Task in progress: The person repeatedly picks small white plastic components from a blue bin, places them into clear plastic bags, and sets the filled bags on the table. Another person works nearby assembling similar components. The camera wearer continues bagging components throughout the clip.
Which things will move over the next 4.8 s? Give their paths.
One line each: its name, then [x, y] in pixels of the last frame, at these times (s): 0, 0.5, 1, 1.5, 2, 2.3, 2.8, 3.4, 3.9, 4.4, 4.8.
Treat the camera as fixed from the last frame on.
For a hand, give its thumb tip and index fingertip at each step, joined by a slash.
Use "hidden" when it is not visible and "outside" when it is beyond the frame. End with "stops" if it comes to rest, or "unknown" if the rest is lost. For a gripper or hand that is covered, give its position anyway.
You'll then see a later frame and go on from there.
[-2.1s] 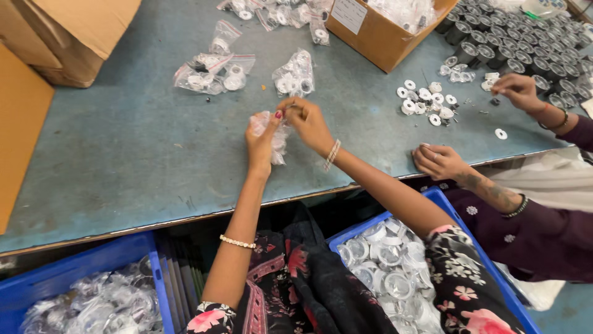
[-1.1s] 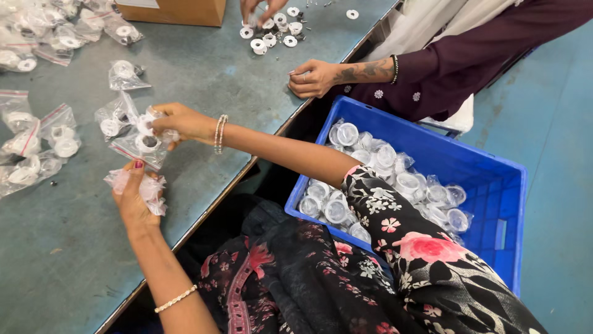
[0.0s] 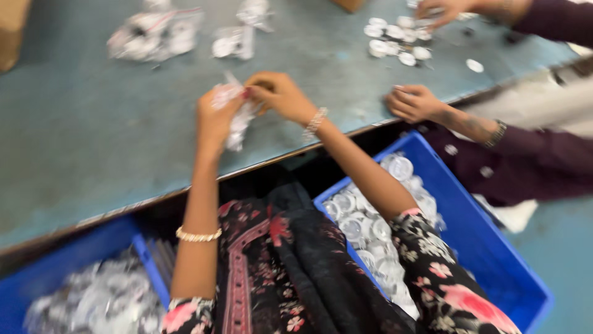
bunch of crumpled empty plastic bags: [233, 113] [234, 116] [240, 118] [261, 72] [308, 54] [243, 108] [236, 112] [238, 96] [159, 92] [234, 110] [234, 118]
clear zip bag of white parts: [241, 104] [237, 106] [242, 104] [273, 75] [365, 48] [424, 24] [422, 7] [251, 61] hidden hidden hidden
clear zip bag of white parts: [233, 44] [233, 44] [233, 44] [233, 44] [233, 44] [233, 44] [233, 44] [233, 44] [214, 31] [242, 105] [246, 117]
left hand: [242, 97]/[241, 96] [246, 101]/[246, 99] [246, 100]/[248, 98] [267, 66]/[251, 60] [318, 35]/[315, 37] [246, 90]/[247, 91] [237, 93]/[239, 95] [231, 76]/[229, 65] [156, 73]/[153, 59] [238, 83]/[242, 90] [243, 104]/[244, 105]
right hand: [250, 89]/[245, 93] [247, 94]/[246, 100] [249, 96]/[250, 105] [282, 76]/[284, 87] [388, 56]/[374, 48] [447, 27]/[440, 26] outside [279, 44]/[273, 51] [229, 23]/[233, 28] [243, 92]/[244, 88] [250, 107]/[250, 105]

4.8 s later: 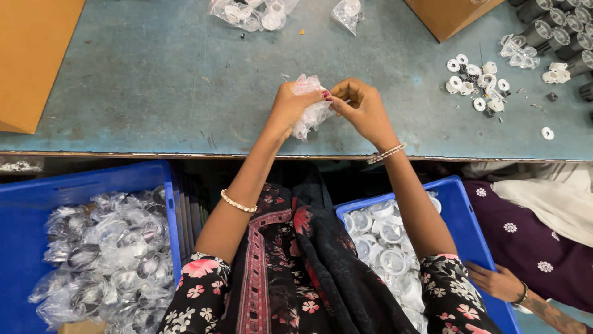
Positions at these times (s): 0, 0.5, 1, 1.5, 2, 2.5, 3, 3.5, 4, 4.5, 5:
bunch of crumpled empty plastic bags: [309, 105] [312, 115] [313, 115] [322, 115] [349, 93] [418, 61] [338, 94] [305, 88] [302, 85] [300, 79] [292, 75]
clear zip bag of white parts: [321, 107] [325, 116] [328, 117] [335, 116] [367, 97] [442, 80] [502, 69] [496, 47] [491, 43] [479, 14] hidden
clear zip bag of white parts: [347, 13] [347, 13] [347, 13] [347, 13] [347, 13] [347, 13] [347, 13] [347, 13] [347, 13] [347, 13] outside
left hand: [323, 94]/[322, 95] [326, 103]/[327, 104] [334, 106]/[333, 108] [337, 110]/[329, 110] [365, 87]/[352, 83] [437, 56]/[425, 56] [353, 82]/[349, 86] [306, 66]/[311, 65] [297, 63]/[305, 64] [297, 55]/[306, 57] [281, 55]/[289, 54]
right hand: [331, 99]/[331, 97] [338, 106]/[340, 113] [338, 114]/[337, 120] [342, 113]/[349, 116] [389, 98]/[385, 104] [447, 95]/[439, 86] [527, 72]/[518, 77] [522, 27]/[525, 28] [525, 24]/[525, 25] [517, 3]/[510, 7] [326, 15]/[326, 11]

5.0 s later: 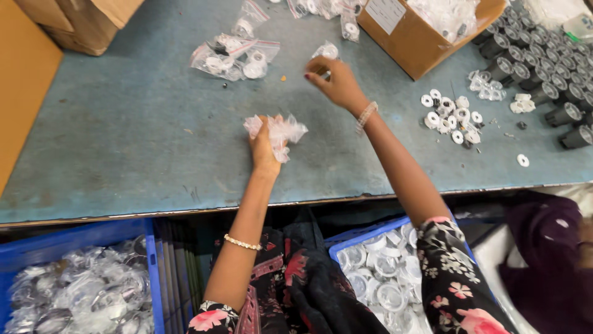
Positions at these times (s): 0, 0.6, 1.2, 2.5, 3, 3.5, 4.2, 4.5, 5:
bunch of crumpled empty plastic bags: [277, 135] [289, 141] [295, 162] [298, 176] [300, 171] [341, 144] [294, 118] [293, 91] [304, 83]
clear zip bag of white parts: [325, 54] [302, 121] [305, 145] [312, 165] [318, 152] [344, 140] [464, 120] [467, 99] [368, 52]
left hand: [265, 117]/[273, 114] [295, 127]/[298, 123] [305, 152]/[307, 149] [312, 161]/[315, 160] [308, 163]/[299, 159] [356, 136]/[344, 133] [300, 98]/[300, 101] [302, 70]/[302, 73] [308, 51]/[314, 43]
right hand: [308, 81]/[308, 76] [307, 120]/[305, 123] [315, 156]/[316, 149] [324, 166]/[324, 174] [341, 164]/[344, 171] [362, 158]/[345, 156] [507, 117]/[497, 121] [510, 81]/[504, 89] [408, 38]/[399, 43]

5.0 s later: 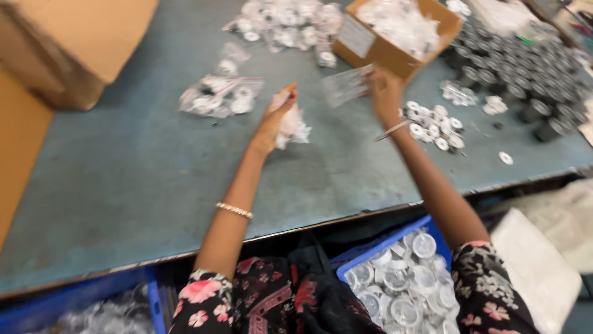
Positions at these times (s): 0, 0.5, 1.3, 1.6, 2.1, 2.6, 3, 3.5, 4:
bunch of crumpled empty plastic bags: [290, 122] [183, 84] [273, 125] [277, 132] [283, 126] [276, 115] [293, 124] stops
clear zip bag of white parts: [243, 97] [239, 96] [309, 126] [306, 126] [295, 125] [291, 117] [319, 120] [467, 136] [464, 116]
left hand: [289, 96]/[294, 87] [188, 84]/[181, 77] [287, 114]/[287, 108] [291, 124]/[285, 123] [293, 111]/[296, 117] [282, 104]/[272, 102] [301, 103]/[300, 111] [294, 99]/[293, 110] [293, 103]/[293, 113]
right hand: [375, 72]/[369, 76] [252, 77]/[253, 76] [309, 108]/[306, 109] [304, 107]/[311, 105] [299, 107]/[298, 118] [303, 117]/[303, 123] [341, 123]/[321, 121] [495, 134]/[486, 133] [491, 97]/[489, 103]

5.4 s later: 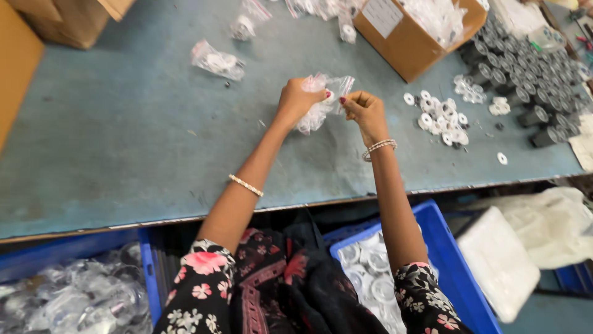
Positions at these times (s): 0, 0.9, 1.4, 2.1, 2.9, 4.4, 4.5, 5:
bunch of crumpled empty plastic bags: [314, 105] [328, 116] [330, 117] [335, 122] [329, 123] [337, 135] [338, 133] [339, 128]
clear zip bag of white parts: [337, 93] [340, 110] [341, 113] [348, 118] [342, 122] [378, 136] [409, 144] [481, 126]
left hand: [326, 92]/[318, 93] [344, 109]/[340, 108] [345, 109]/[344, 110] [350, 112]/[351, 116] [347, 116]/[336, 116] [352, 117]/[348, 121] [354, 115]/[351, 116] [356, 113]/[353, 117]
right hand: [342, 99]/[342, 102] [348, 116]/[350, 114] [354, 116]/[348, 118] [357, 113]/[352, 124] [353, 125]/[360, 136] [406, 157]/[397, 148] [435, 165]/[425, 155] [509, 129]/[500, 128]

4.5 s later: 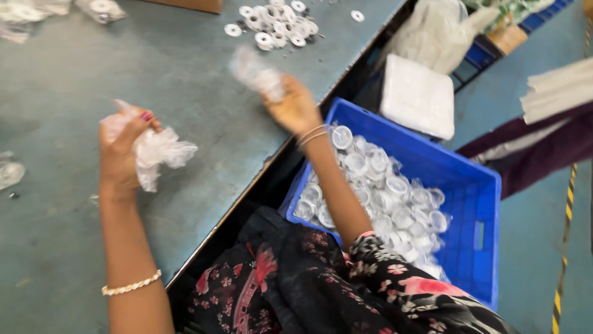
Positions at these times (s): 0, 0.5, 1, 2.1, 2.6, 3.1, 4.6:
bunch of crumpled empty plastic bags: [150, 148] [149, 141] [148, 142] outside [122, 155] [130, 149] [108, 141]
clear zip bag of white parts: [257, 74] outside outside hidden hidden hidden hidden
clear zip bag of white parts: [8, 173] [8, 173] [8, 173] outside [149, 100] [160, 100] [142, 129]
left hand: [144, 120]/[147, 121] [149, 113]/[153, 117] [147, 116]/[150, 120] outside [122, 125]/[122, 122] [132, 125]/[131, 127] [109, 125]/[94, 129]
right hand: [287, 78]/[273, 76] outside outside outside [149, 89]/[140, 98] [164, 94]/[158, 98] [152, 126]/[165, 125]

